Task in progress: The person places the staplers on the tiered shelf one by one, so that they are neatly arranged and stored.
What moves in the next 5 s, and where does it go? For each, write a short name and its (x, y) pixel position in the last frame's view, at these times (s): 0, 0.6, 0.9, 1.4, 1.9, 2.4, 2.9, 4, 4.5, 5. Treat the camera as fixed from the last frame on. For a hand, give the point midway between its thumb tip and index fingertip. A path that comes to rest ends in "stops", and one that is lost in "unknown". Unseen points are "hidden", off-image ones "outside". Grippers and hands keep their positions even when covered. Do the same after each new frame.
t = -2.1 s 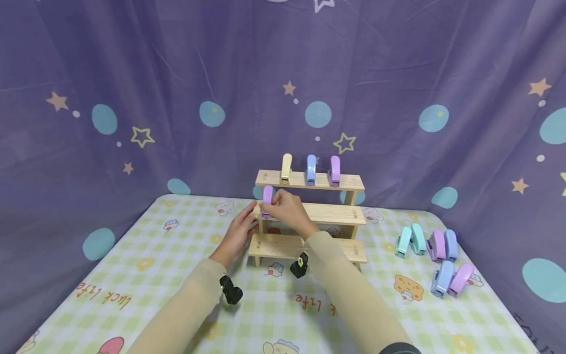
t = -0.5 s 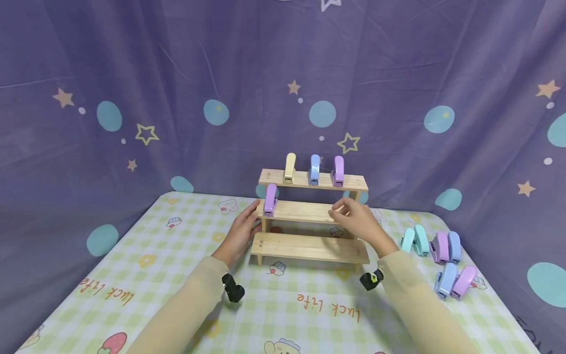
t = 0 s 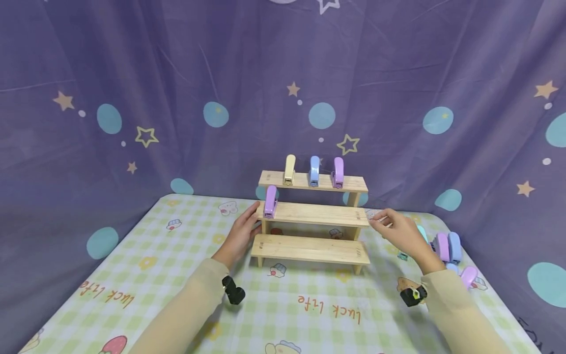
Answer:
mint green stapler: (407, 242) (407, 242) (407, 242) (406, 243) (405, 241) (403, 227) (392, 212) (316, 205) (301, 202) (299, 202)
right hand: (366, 221) (401, 240) (403, 242) (399, 252) (398, 250) (393, 236) (385, 221) (310, 214) (295, 210) (292, 210)

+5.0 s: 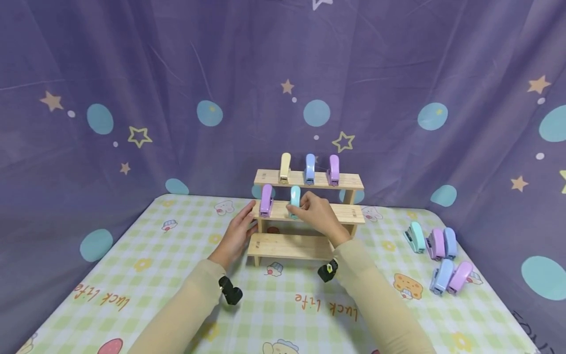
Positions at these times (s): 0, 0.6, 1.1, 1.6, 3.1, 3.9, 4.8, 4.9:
light blue stapler: (442, 276) (442, 276) (442, 276) (442, 276) hidden (437, 274) (429, 256) (427, 252)
right hand: (288, 209) (298, 206) (342, 215) (391, 232) unknown

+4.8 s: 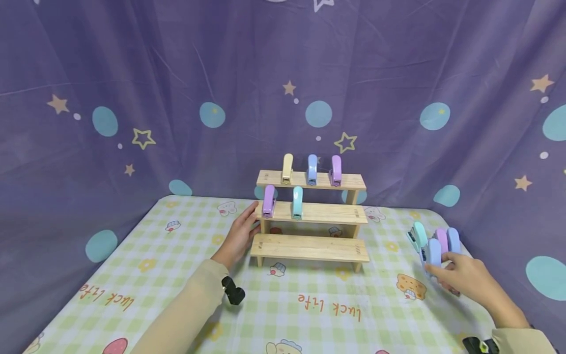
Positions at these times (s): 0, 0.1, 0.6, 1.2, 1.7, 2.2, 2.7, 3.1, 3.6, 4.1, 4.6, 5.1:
light blue stapler: (432, 256) (430, 252) (406, 228) (369, 210) (339, 205) (328, 203) stops
right hand: (425, 267) (422, 264) (398, 238) (360, 220) (332, 215) (322, 213) (316, 212) (316, 211) (315, 211) (320, 212) (346, 216) (390, 223)

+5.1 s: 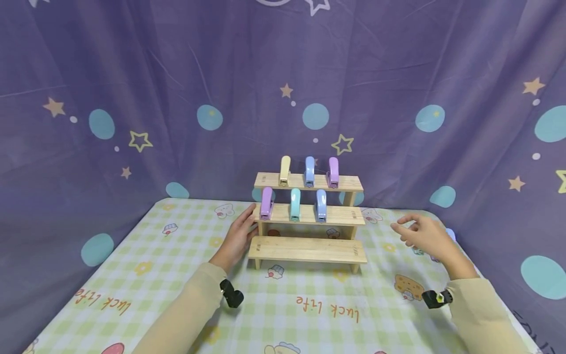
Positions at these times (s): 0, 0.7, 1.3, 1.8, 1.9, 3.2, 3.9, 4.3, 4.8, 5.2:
purple stapler: (460, 277) (460, 277) (458, 280) (460, 277) (460, 277) (457, 261) (426, 237) (396, 225) (364, 212) (354, 209)
right hand: (387, 225) (449, 249) (455, 267) (452, 281) (451, 281) (449, 266) (416, 241) (388, 230) (360, 220) (349, 215)

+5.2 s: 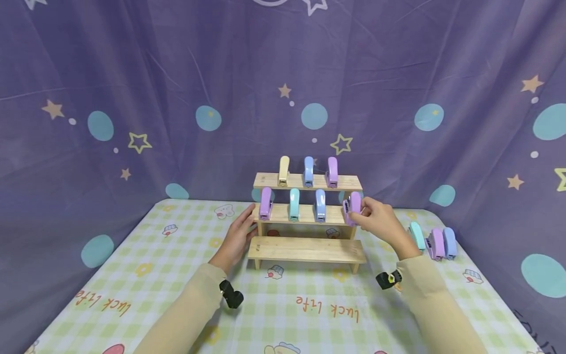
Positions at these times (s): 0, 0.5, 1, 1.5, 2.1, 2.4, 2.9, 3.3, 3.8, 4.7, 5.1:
mint green stapler: (417, 235) (417, 235) (417, 235) (417, 235) (417, 235) (417, 235) (414, 237) (414, 237) (413, 240) (402, 241) (393, 242)
right hand: (348, 215) (343, 213) (340, 211) (344, 210) (380, 218) (399, 223) (412, 230) (412, 237) (409, 242) (399, 242) (388, 244)

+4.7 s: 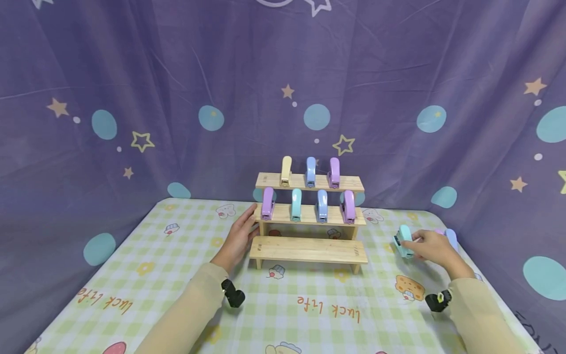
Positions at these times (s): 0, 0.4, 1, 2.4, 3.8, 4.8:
mint green stapler: (404, 241) (396, 242) (365, 247) (285, 243) (280, 239) (280, 239)
right hand: (400, 243) (389, 244) (361, 250) (279, 246) (280, 242) (361, 242)

